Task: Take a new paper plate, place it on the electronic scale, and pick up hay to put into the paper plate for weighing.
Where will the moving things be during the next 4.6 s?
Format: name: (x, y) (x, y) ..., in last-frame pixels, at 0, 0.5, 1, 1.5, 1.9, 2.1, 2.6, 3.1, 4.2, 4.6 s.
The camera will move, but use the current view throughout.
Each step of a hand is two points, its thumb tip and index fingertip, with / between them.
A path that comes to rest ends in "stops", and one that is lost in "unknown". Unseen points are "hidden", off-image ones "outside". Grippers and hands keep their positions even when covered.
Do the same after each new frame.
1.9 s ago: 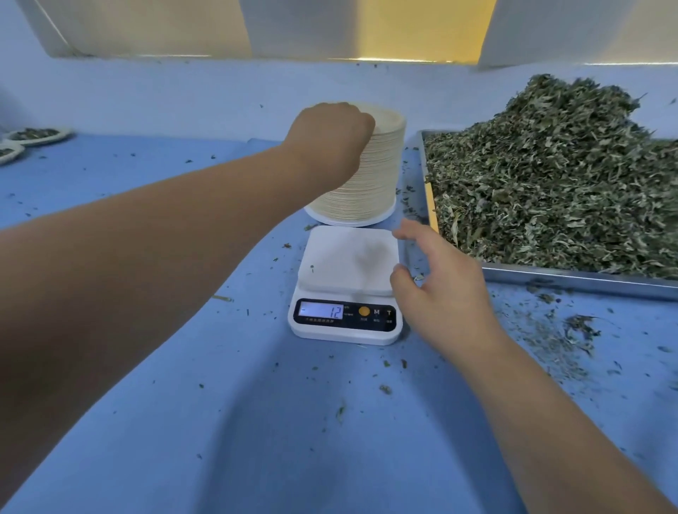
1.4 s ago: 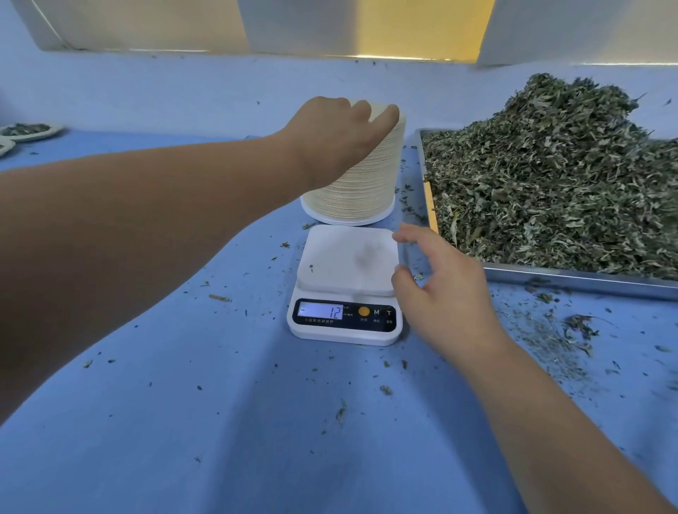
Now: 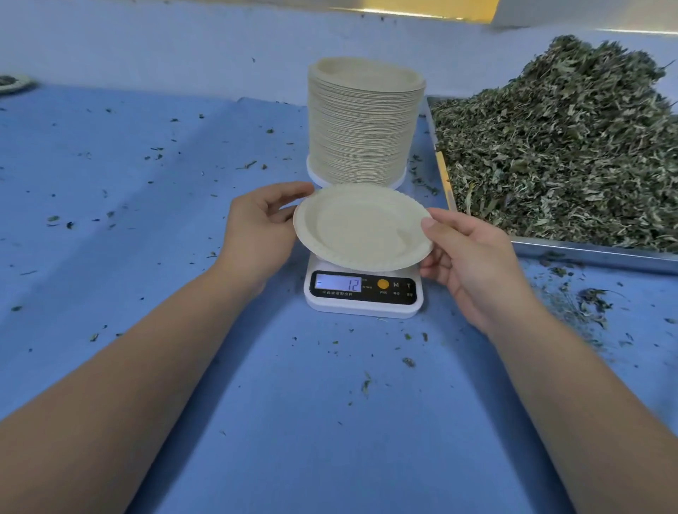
left hand: (310, 218)/(312, 188) (289, 226)/(304, 200) (276, 224)/(288, 197) (276, 212)/(293, 196) (274, 203)/(295, 197) (283, 196)/(300, 190) (296, 196)/(312, 190) (295, 204)/(316, 210) (289, 200)/(312, 197) (291, 201)/(313, 200)
right hand: (422, 222)/(421, 210) (420, 216)/(424, 205) (441, 216)/(435, 210) (441, 218)/(436, 213) (447, 234)/(440, 244) (441, 280)/(413, 283) (427, 285)/(402, 290) (452, 203)/(468, 210) (434, 201)/(471, 220) (446, 202)/(471, 230)

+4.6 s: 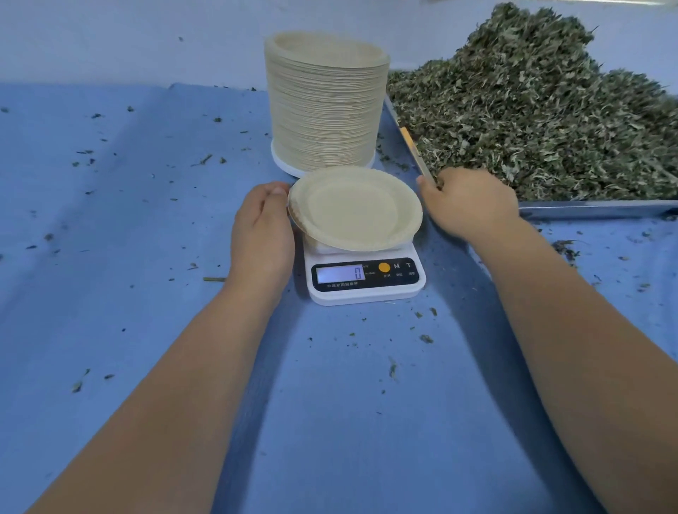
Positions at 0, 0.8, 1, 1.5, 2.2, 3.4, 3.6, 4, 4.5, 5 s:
bunch of dried green hay: hidden (455, 170) (452, 160) (346, 163) (353, 210) stops
left hand: (276, 196)/(299, 191) (283, 199)/(299, 187) (270, 202)/(273, 174) (279, 199)/(285, 174) (284, 192)/(284, 165) (282, 194)/(302, 187) (283, 194)/(300, 189) (282, 195)/(301, 191) (282, 195)/(296, 186) (285, 194)/(296, 183)
right hand: (424, 177)/(450, 202) (448, 161)/(463, 193) (448, 155)/(461, 184) (322, 157)/(341, 174) (449, 164)/(461, 180) (415, 166)/(440, 173) (408, 175)/(444, 202) (411, 181)/(441, 187) (424, 165)/(449, 199) (322, 114)/(360, 155)

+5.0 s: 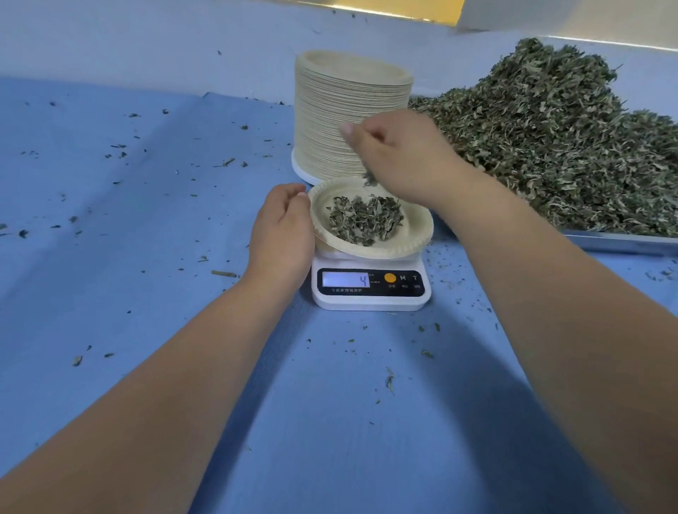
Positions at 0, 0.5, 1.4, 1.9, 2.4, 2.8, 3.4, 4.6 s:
bunch of dried green hay: (370, 177) (348, 195) hidden hidden hidden hidden hidden hidden
pinch of dried green hay: hidden hidden hidden hidden hidden hidden (484, 174) (401, 219)
left hand: (300, 197)/(311, 188) (295, 199)/(307, 184) (299, 199)/(302, 186) (298, 199)/(302, 184) (300, 200)/(297, 181) (300, 200)/(299, 185) (299, 202)/(305, 191) (297, 201)/(299, 185)
right hand: (343, 123)/(376, 166) (377, 163)/(367, 172) (456, 192)/(458, 206) (438, 170)/(437, 161) (438, 175)/(448, 191) (461, 205)/(443, 196) (480, 176)/(467, 171) (412, 220)/(403, 202)

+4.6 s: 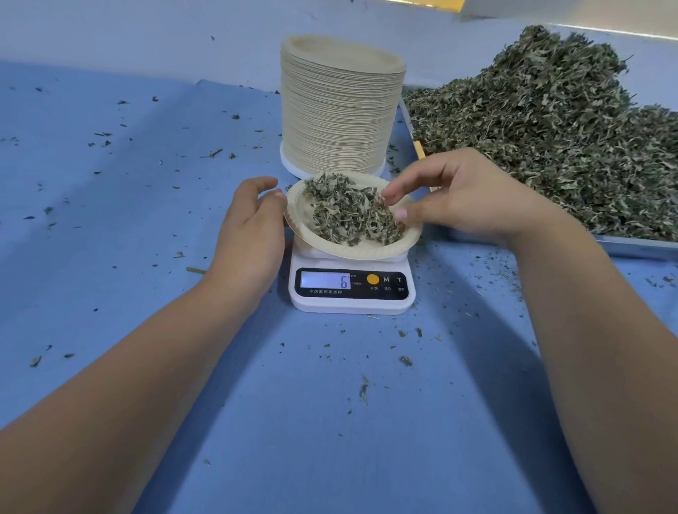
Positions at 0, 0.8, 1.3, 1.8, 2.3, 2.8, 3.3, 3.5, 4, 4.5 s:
pinch of dried green hay: hidden hidden hidden hidden hidden (472, 201) (403, 160) (392, 194) hidden hidden
left hand: (276, 196)/(281, 179) (282, 196)/(289, 184) (292, 196)/(303, 161) (311, 202)/(328, 176) (296, 197)/(301, 163) (287, 195)/(291, 164) (286, 198)/(284, 166) (280, 196)/(279, 167) (281, 193)/(280, 164) (285, 193)/(281, 166)
right hand: (398, 218)/(388, 199) (458, 177)/(448, 190) (343, 205)/(329, 202) (450, 188)/(445, 183) (434, 201)/(455, 228) (452, 196)/(450, 200) (384, 139)/(391, 137) (381, 158)/(387, 161) (445, 193)/(465, 234) (451, 172)/(452, 201)

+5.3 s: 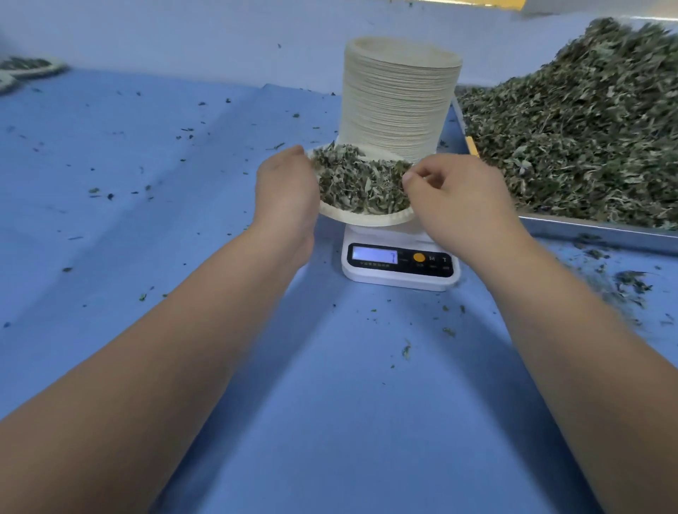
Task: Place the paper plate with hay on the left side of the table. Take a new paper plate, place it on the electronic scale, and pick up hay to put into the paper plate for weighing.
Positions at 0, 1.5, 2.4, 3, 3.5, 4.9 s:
beige paper plate: (366, 191) outside outside outside outside hidden
beige paper plate: (404, 53) hidden hidden hidden hidden (418, 46)
left hand: (303, 175)/(320, 159) outside outside outside outside (408, 66)/(428, 64)
right hand: (412, 169)/(403, 183) outside outside outside outside (462, 188)/(450, 200)

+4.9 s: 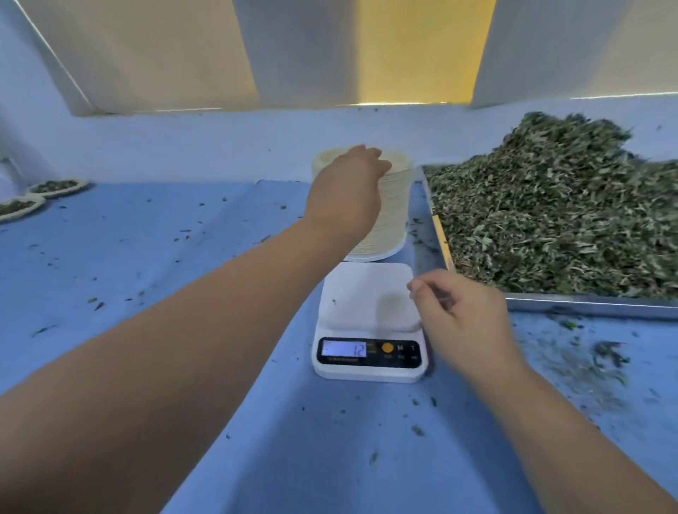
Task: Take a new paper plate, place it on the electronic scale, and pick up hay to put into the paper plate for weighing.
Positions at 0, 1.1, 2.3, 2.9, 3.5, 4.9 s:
beige paper plate: (366, 160) (367, 152) (371, 295) (368, 294) stops
left hand: (357, 178)/(376, 171) (319, 161)/(335, 153) (315, 282)/(323, 261) (291, 289)/(309, 269) (288, 278)/(308, 266) (295, 277)/(312, 266)
right hand: (415, 279)/(408, 290) (437, 285)/(426, 298) (428, 291)/(429, 273) (440, 276)/(430, 276) (458, 259)/(451, 259) (470, 236)/(486, 259)

